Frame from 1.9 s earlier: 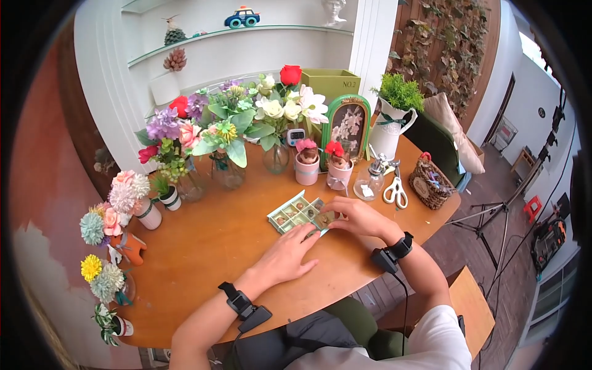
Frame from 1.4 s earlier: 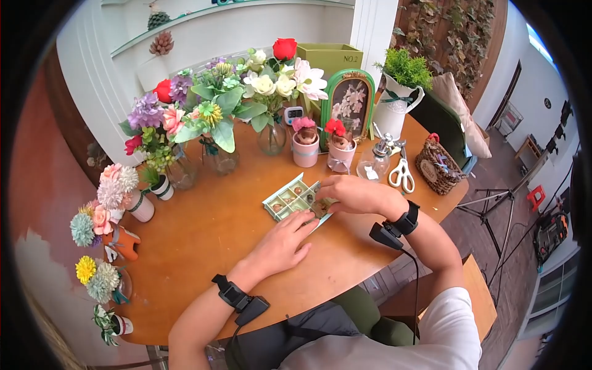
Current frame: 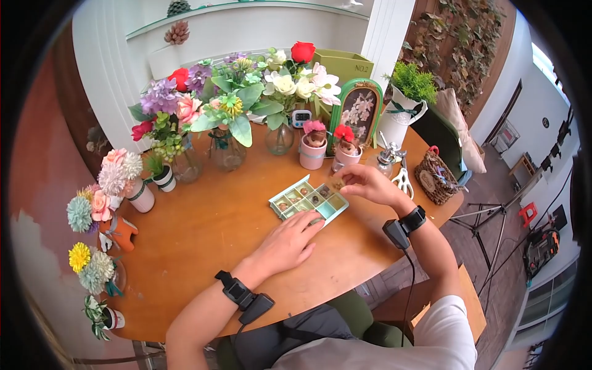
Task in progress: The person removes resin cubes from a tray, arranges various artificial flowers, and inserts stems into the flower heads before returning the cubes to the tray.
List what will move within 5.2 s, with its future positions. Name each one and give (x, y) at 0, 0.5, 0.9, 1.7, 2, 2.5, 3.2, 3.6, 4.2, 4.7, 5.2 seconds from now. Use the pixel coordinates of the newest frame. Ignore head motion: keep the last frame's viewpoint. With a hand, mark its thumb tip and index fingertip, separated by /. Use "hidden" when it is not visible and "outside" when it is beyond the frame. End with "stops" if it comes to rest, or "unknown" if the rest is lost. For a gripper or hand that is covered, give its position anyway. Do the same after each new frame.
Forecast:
clear resin cube with dark flower: (336, 183) (326, 208) (326, 209) (343, 182) (332, 191) (327, 190) (324, 209) stops
right hand: (343, 197)/(335, 180) (338, 214)/(327, 201) (338, 216)/(324, 203) (342, 174)/(332, 174) (320, 197)/(329, 192) (323, 188)/(330, 176) (326, 205)/(323, 201) (325, 194)/(330, 187) (324, 203)/(315, 188) (324, 189)/(321, 184) (327, 187)/(332, 187)

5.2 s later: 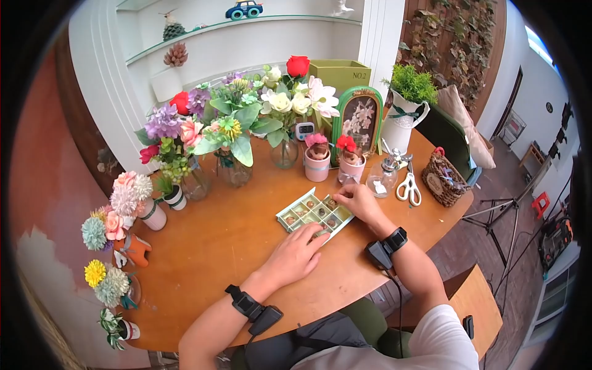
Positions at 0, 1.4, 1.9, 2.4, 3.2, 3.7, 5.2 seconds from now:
right hand: (333, 198)/(338, 197) (331, 199)/(338, 203) (334, 193)/(330, 187) (332, 194)/(331, 190) (328, 199)/(339, 199) (341, 181)/(346, 193) (332, 199)/(337, 201)

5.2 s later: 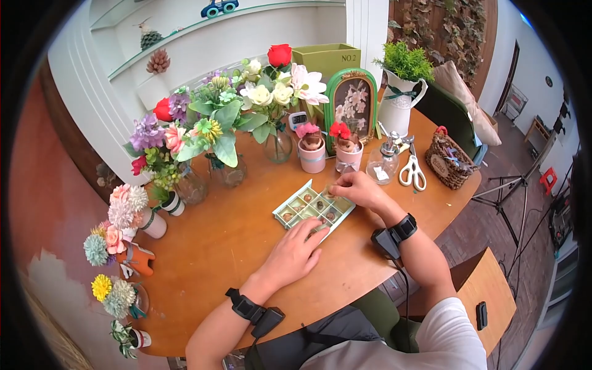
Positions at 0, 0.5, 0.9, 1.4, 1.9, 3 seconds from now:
mint green compartment tray: (314, 210) (314, 210) (314, 210) (314, 210) (308, 212) (285, 217)
left hand: (318, 251)/(327, 230) (318, 251)/(326, 230) (319, 250)/(326, 230) (316, 249)/(326, 230) (296, 244)/(306, 229) (280, 235)/(263, 211)
right hand: (330, 191)/(336, 192) (326, 193)/(337, 195) (327, 196)/(335, 194) (341, 187)/(328, 187) (352, 188)/(342, 184) (287, 238)/(314, 201)

